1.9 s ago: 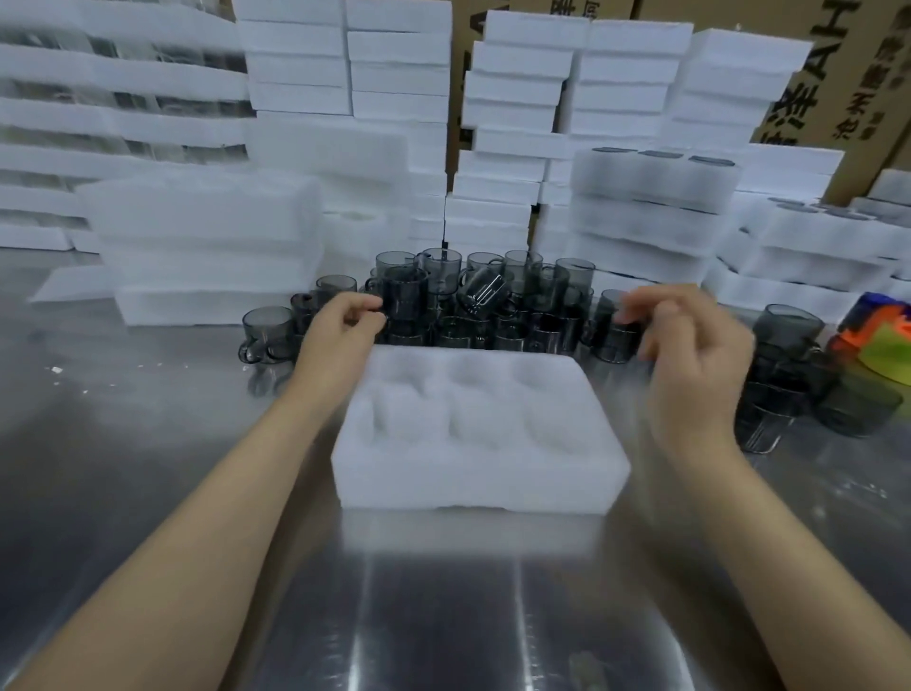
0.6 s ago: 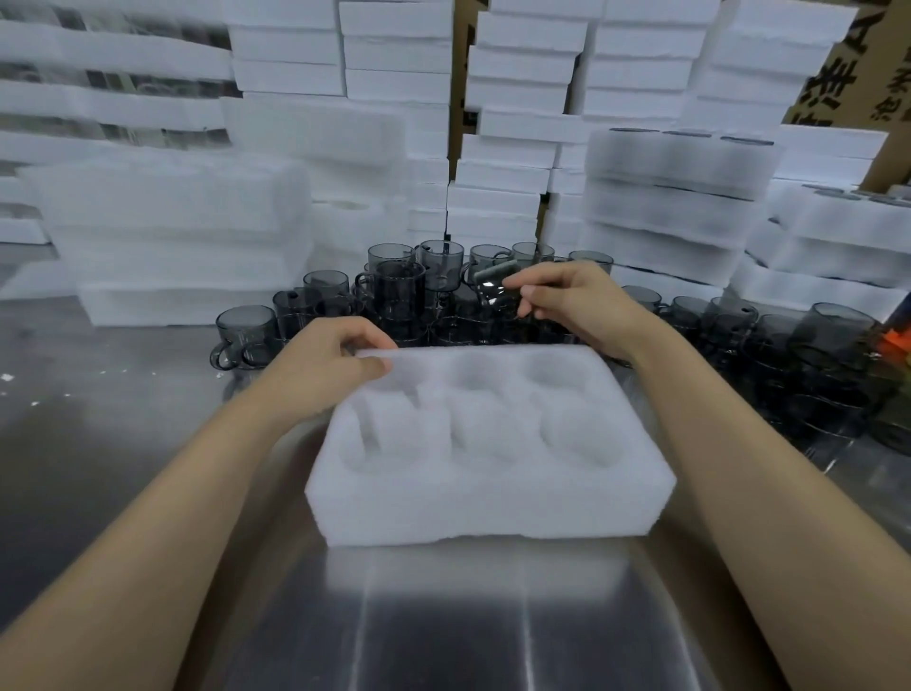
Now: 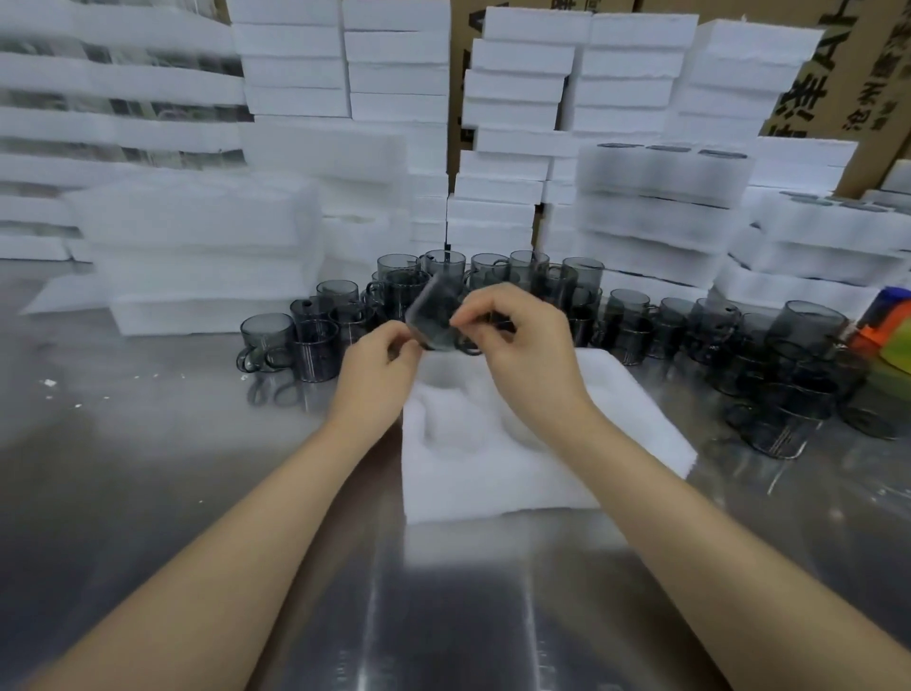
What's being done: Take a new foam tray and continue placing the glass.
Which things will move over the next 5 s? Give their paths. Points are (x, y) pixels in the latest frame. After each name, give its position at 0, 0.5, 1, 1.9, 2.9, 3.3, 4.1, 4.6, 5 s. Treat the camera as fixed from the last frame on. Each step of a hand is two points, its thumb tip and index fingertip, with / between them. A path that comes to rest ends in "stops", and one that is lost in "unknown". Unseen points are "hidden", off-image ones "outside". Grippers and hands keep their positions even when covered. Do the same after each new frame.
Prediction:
smoked glass mug: (438, 313) (444, 322) (432, 340) (432, 371) (452, 377) stops
smoked glass mug: (316, 349) (316, 349) (316, 349) (316, 349) (430, 320) (485, 306) (459, 299) (501, 335) (515, 351)
left hand: (413, 339)/(429, 343) (422, 357)/(453, 308) (466, 360)/(452, 319) (417, 349)/(451, 345) (340, 327)/(356, 278) (458, 313)/(483, 304) (465, 345)/(455, 348) (355, 296)/(342, 270) (317, 354)/(275, 329)
right hand: (473, 334)/(453, 329) (475, 336)/(449, 304) (451, 350)/(430, 333) (443, 368)/(433, 383) (485, 334)/(455, 322) (484, 343)/(480, 264) (477, 301)/(490, 265) (510, 321)/(501, 290) (527, 343)/(496, 305)

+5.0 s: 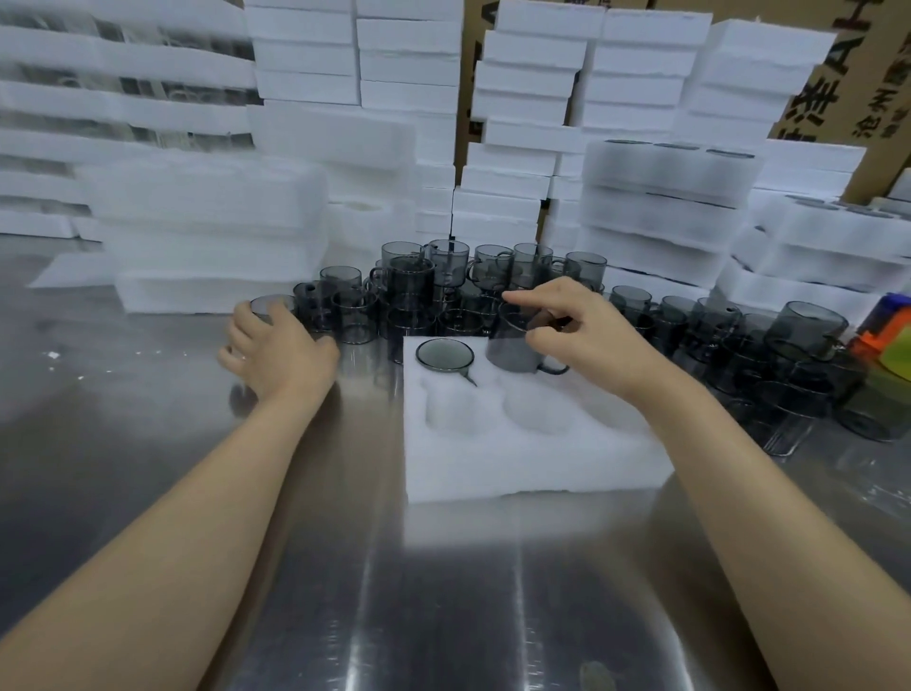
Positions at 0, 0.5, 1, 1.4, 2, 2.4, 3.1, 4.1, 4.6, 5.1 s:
smoked glass mug: (515, 338) (512, 343) (512, 348) (512, 354) stops
smoked glass mug: (270, 312) (280, 321) (324, 271) (425, 281) (493, 304) (502, 312) (511, 307) (581, 331) (592, 343) (585, 348)
left hand: (318, 337)/(278, 311) (311, 327)/(300, 320) (348, 274)/(330, 270) (450, 296)/(422, 276) (481, 340)/(485, 251) (482, 347)/(494, 247) (488, 340)/(485, 249) (507, 390)/(527, 365) (510, 382)/(527, 374) (505, 373)/(524, 373)
right hand: (528, 331)/(498, 293) (509, 335)/(499, 331) (505, 359)/(515, 372) (513, 357)/(498, 337) (511, 369)/(504, 321) (489, 354)/(486, 284) (505, 336)/(511, 256) (562, 335)/(560, 276) (564, 347)/(554, 296) (544, 352)/(539, 322)

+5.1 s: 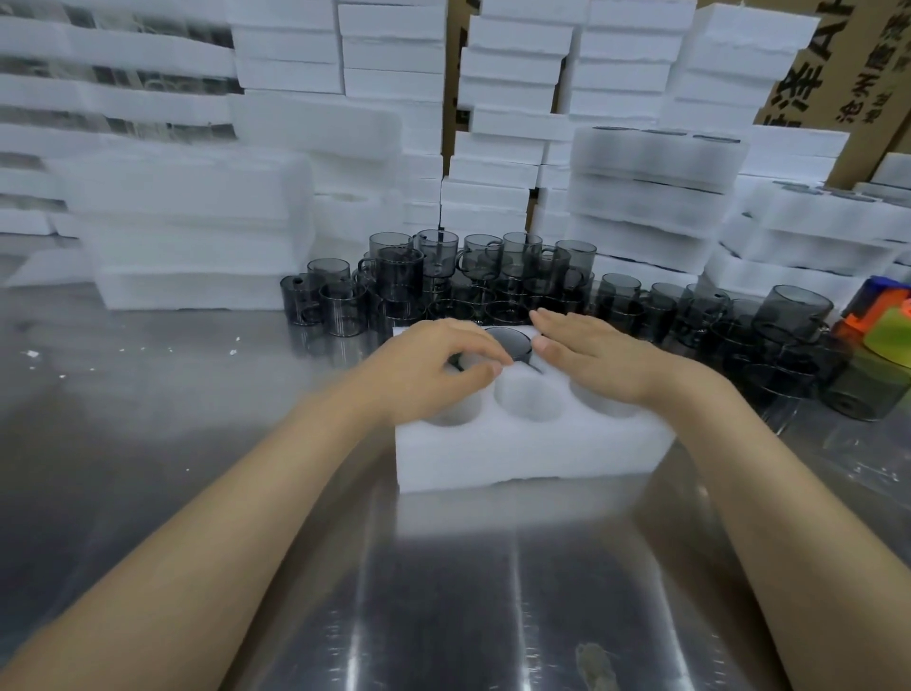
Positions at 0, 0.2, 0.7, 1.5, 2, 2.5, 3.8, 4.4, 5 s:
smoked glass mug: (399, 272) (399, 272) (401, 273) (433, 238) (513, 285) (447, 374) (444, 398) stops
smoked glass mug: hidden hidden hidden hidden hidden hidden (369, 300) (495, 288) (520, 275)
left hand: (496, 361)/(515, 361) (421, 297)/(446, 294) (389, 297)/(403, 298) (431, 263)/(446, 269) (476, 289)/(488, 299) (389, 282)/(384, 260) (377, 302)/(390, 302) (498, 309)/(505, 278) (489, 309)/(497, 240)
right hand: (535, 340)/(529, 310) (535, 338)/(529, 308) (547, 304)/(560, 340) (538, 302)/(523, 272) (490, 332)/(516, 234) (426, 414)/(420, 314) (524, 272)/(475, 276) (475, 336)/(479, 288) (497, 325)/(526, 252)

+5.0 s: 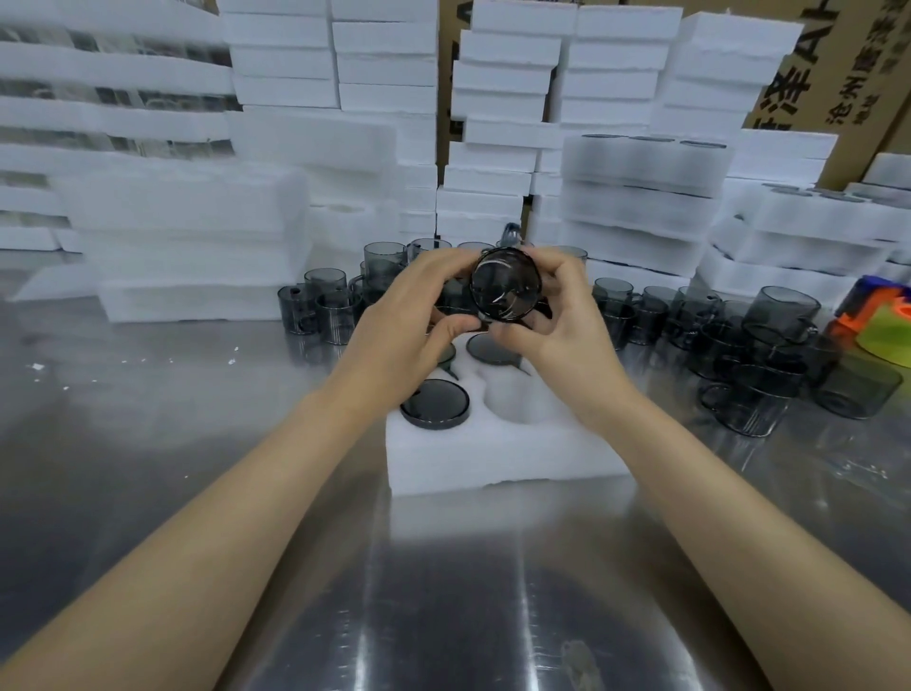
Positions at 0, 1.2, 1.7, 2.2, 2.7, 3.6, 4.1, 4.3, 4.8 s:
smoked glass mug: (505, 282) (511, 390) (496, 390) (515, 398) stops
smoked glass mug: (336, 318) (339, 309) (340, 308) (404, 240) (495, 307) (601, 376) (586, 396) stops
left hand: (477, 315)/(482, 249) (344, 340)/(340, 295) (355, 330)/(346, 313) (422, 267)/(404, 267) (496, 340)/(488, 261) (418, 354)/(449, 324) (414, 350)/(450, 330) stops
right hand: (486, 331)/(511, 259) (462, 363)/(445, 346) (462, 387)/(454, 327) (498, 326)/(480, 322) (479, 338)/(489, 249) (577, 404)/(552, 350) (529, 318)/(511, 293) (525, 352)/(500, 327) (518, 381)/(505, 322)

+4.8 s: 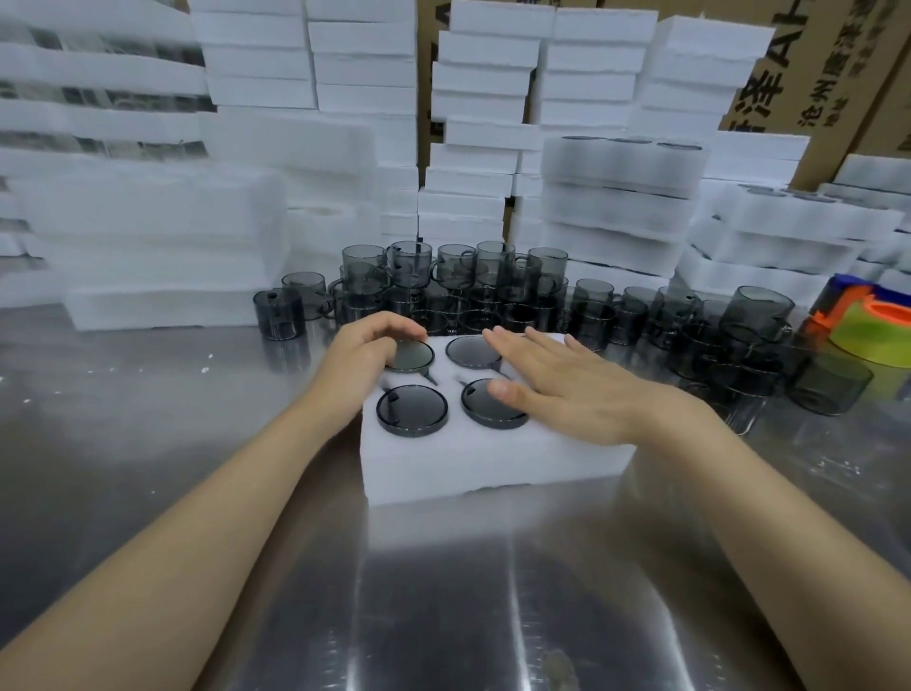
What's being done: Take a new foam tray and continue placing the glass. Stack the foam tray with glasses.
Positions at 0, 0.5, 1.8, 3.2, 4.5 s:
white foam tray: (494, 416) (496, 417) (454, 312) (434, 156) (441, 231)
smoked glass mug: (410, 355) (410, 355) (365, 267) (418, 151) hidden
smoked glass mug: (473, 352) (473, 352) (442, 257) (456, 135) hidden
smoked glass mug: (531, 350) (531, 350) (519, 245) (499, 114) hidden
smoked glass mug: (411, 409) (411, 409) (368, 352) (406, 167) hidden
smoked glass mug: (491, 403) (491, 403) (452, 342) (442, 153) hidden
smoked glass mug: (566, 401) (571, 398) (537, 334) hidden hidden
left hand: (388, 356)/(425, 336) (400, 360)/(410, 364) (376, 321)/(392, 316) (408, 319)/(470, 341) (419, 322)/(475, 352)
right hand: (497, 386)/(484, 326) (547, 347)/(566, 387) (571, 311)/(555, 279) (459, 177)/(441, 149) (472, 246)/(477, 229)

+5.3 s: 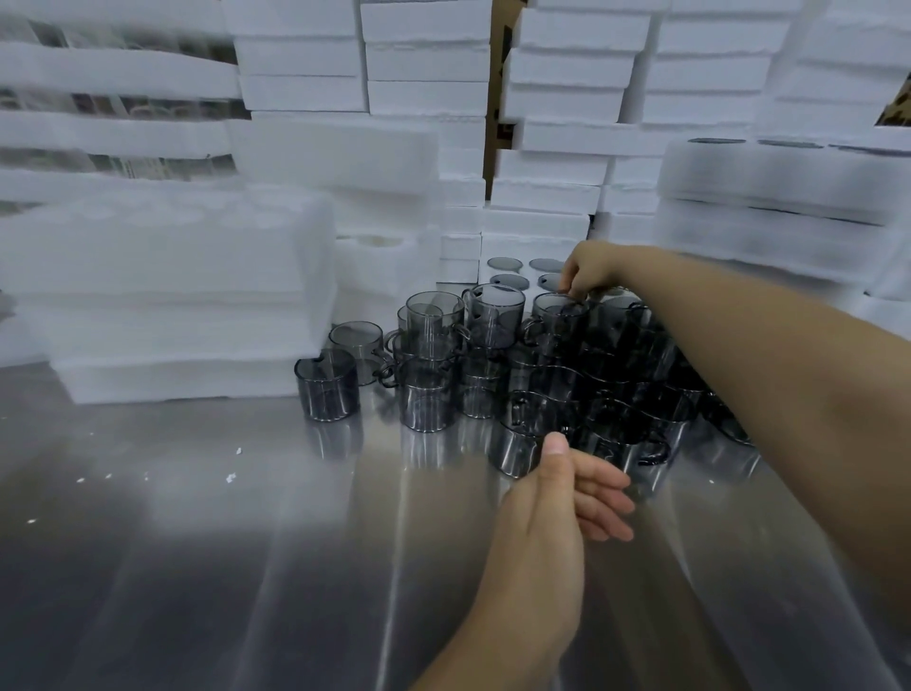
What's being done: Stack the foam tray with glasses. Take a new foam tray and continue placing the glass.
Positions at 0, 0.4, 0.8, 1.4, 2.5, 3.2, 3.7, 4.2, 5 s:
white foam tray: (530, 281) (593, 295) stops
white foam tray: (336, 157) (336, 157) (331, 99) outside (569, 656) (565, 599) (641, 599) (680, 633) (680, 633)
smoked glass mug: hidden hidden hidden hidden (718, 403) (691, 341) (608, 448) (593, 441) (530, 483)
left hand: (559, 442)/(635, 488) (567, 441)/(643, 492) (558, 433)/(634, 495) (430, 476)/(486, 496) (418, 508)/(453, 448) (423, 471)/(444, 430) (481, 458)/(495, 427) (508, 449)/(541, 441) (502, 432)/(551, 434)
right hand: (579, 300)/(574, 296) (441, 131)/(422, 86) (405, 167)/(405, 124) outside/(797, 593) (693, 421)/(684, 374) (675, 352)/(675, 336) (595, 452)/(654, 426) (581, 500)/(593, 348) (550, 487)/(528, 389)

